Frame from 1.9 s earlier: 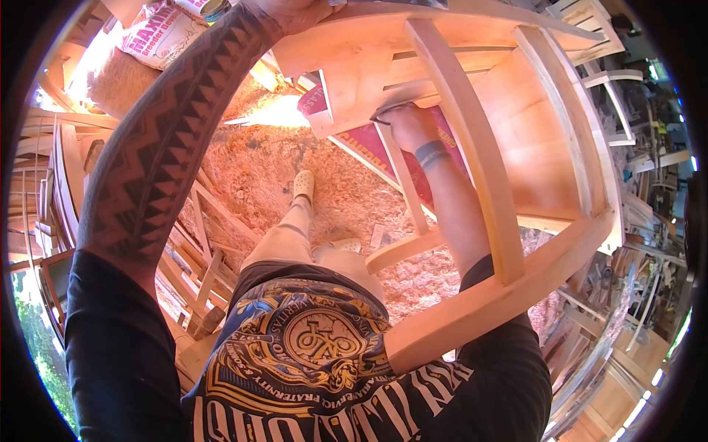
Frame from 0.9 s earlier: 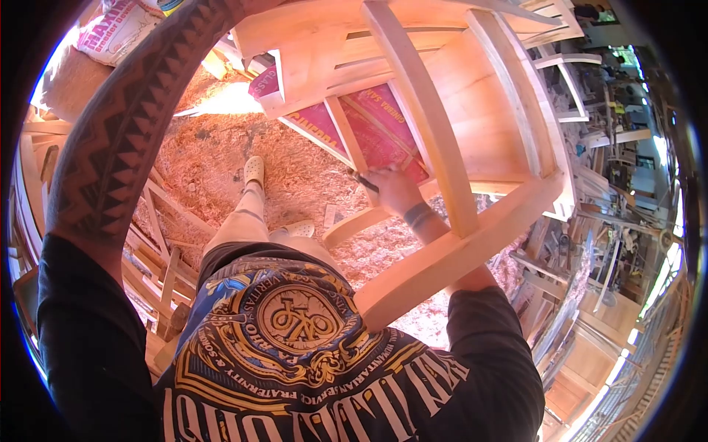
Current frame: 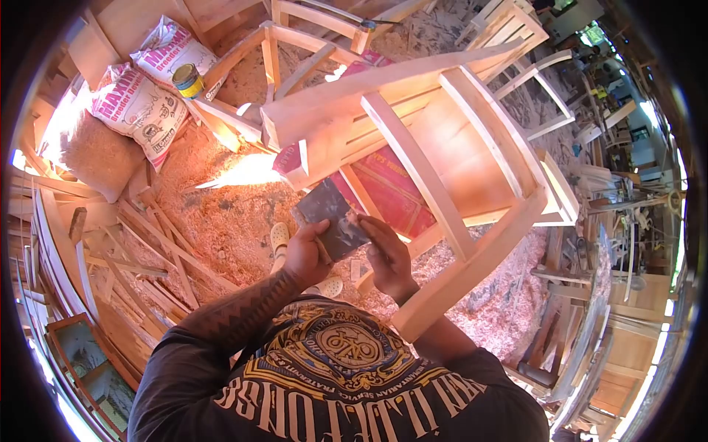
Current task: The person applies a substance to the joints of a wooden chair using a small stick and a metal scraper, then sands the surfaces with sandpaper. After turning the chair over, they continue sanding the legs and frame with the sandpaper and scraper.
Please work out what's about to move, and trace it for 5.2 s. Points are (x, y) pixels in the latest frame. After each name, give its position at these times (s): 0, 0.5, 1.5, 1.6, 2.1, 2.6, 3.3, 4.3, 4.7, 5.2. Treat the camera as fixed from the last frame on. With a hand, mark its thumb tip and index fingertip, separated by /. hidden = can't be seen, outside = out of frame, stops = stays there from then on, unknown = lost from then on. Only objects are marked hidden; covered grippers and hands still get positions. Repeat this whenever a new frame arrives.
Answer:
wide metal scraper with wooden grip and putty: (329, 219) (296, 189) (390, 103) (419, 56) (475, 68) (461, 74) (471, 78) stops
small dark scraper: (360, 224) (371, 220) (334, 206) (336, 221) (396, 256) hidden hidden (379, 232) hidden hidden
left hand: (322, 221)/(339, 215) (291, 201)/(308, 181) (373, 102)/(391, 106) (406, 65)/(422, 71) (466, 71)/(476, 78) (452, 76)/(467, 78) (454, 76)/(471, 76) stops
right hand: (370, 244)/(364, 220) (373, 230)/(369, 213) (326, 241)/(335, 199) (331, 245)/(343, 221) (392, 257)/(400, 257) (393, 241)/(401, 246) (384, 239)/(398, 247) (366, 224)/(377, 220) (382, 243)/(387, 243) (389, 254)/(395, 254)

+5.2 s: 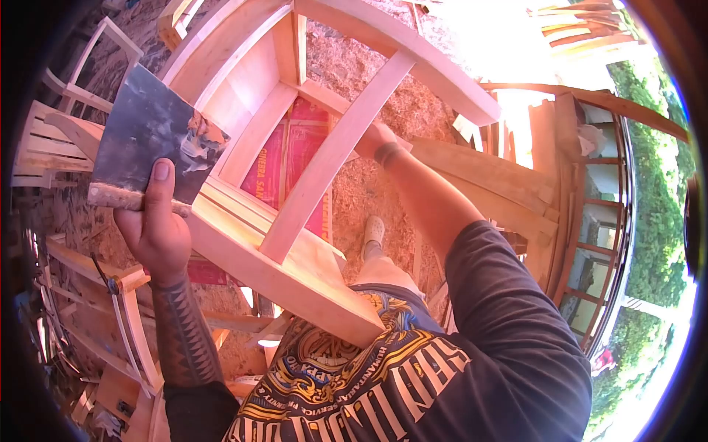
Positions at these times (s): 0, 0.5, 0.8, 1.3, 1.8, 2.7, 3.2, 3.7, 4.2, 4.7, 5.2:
wide metal scraper with wooden grip and putty: (157, 139) (154, 140) (152, 142) (149, 154) (154, 149) (151, 148) (148, 144) (462, 257) (514, 236) (334, 355) (335, 316)
small dark scraper: hidden hidden hidden hidden (369, 135) (347, 168) (335, 188) (509, 193) (525, 207) (458, 197) (434, 150)
left hand: (159, 165)/(151, 142) (156, 164)/(149, 142) (157, 167)/(148, 144) (161, 167)/(152, 143) (149, 172)/(146, 152) (153, 172)/(148, 152) (145, 177)/(142, 153) (457, 287)/(444, 230) (518, 248)/(508, 215) (352, 373)/(308, 366) (347, 337)/(313, 332)
right hand: (355, 136)/(350, 130) (344, 139)/(337, 133) (325, 113)/(324, 107) (317, 127)/(311, 122) (371, 139)/(369, 129) (347, 146)/(344, 144) (344, 199)/(331, 187) (531, 190)/(506, 159) (529, 223)/(518, 202) (461, 187)/(456, 193) (441, 152)/(438, 154)

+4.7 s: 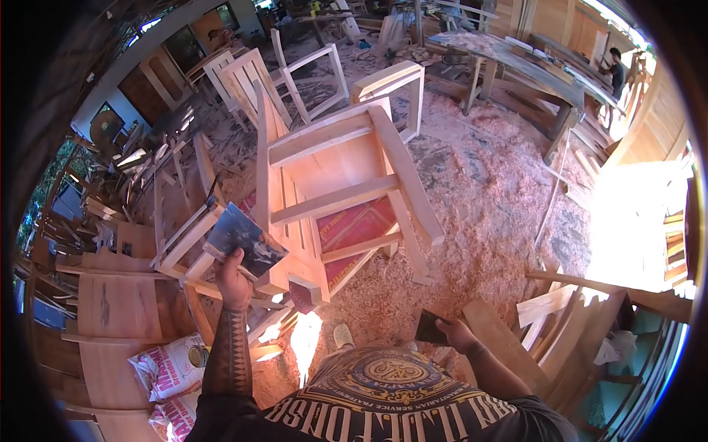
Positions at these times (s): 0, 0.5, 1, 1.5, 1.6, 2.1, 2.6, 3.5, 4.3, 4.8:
wooden chair with slatted back: (321, 182) (321, 182) (321, 182) (321, 182) (321, 182) (319, 182) (277, 194) (249, 217) (287, 207) (292, 198)
wide metal scraper with wooden grip and putty: (244, 241) (264, 251) (265, 252) (262, 250) (262, 247) (265, 245) (171, 280) (170, 301) (245, 309) (223, 301)
small dark scraper: (433, 328) (446, 285) (444, 280) hidden hidden hidden (402, 221) (330, 186) (377, 161) (419, 209)
left hand: (239, 251)/(236, 234) (257, 261)/(253, 247) (258, 261)/(253, 240) (256, 259)/(245, 245) (261, 257)/(251, 242) (264, 253)/(260, 242) (168, 285)/(168, 268) (166, 303)/(168, 295) (238, 319)/(238, 300) (218, 304)/(219, 295)
right hand: (438, 320)/(436, 327) (450, 290)/(448, 291) (443, 269)/(440, 275) (404, 268)/(397, 276) (406, 264)/(399, 271) (415, 254)/(409, 262) (397, 227)/(385, 247) (330, 195)/(326, 214) (378, 168)/(377, 187) (425, 209)/(437, 226)

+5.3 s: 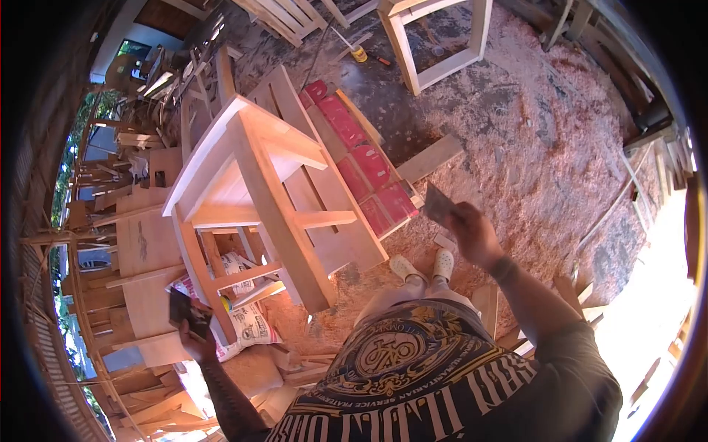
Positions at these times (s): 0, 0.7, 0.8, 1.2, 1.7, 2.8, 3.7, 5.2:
wide metal scraper with wooden grip and putty: (190, 314) (177, 264) (197, 263) (393, 174) (391, 149) (372, 154) (182, 102) (192, 99)
small dark scraper: (440, 207) (421, 120) (426, 116) (446, 103) (438, 74) (421, 113) (349, 138) (309, 132)
left hand: (187, 322)/(187, 307) (167, 286)/(175, 251) (182, 282)/(193, 248) (390, 185)/(390, 180) (394, 154)/(397, 152) (373, 160)/(377, 158) (192, 103)/(195, 106) (197, 98)/(199, 102)
right hand: (450, 219)/(448, 217) (430, 113)/(419, 109) (435, 112)/(424, 109) (457, 102)/(439, 100) (443, 73)/(424, 77) (426, 107)/(401, 120) (342, 131)/(338, 133) (306, 128)/(299, 129)

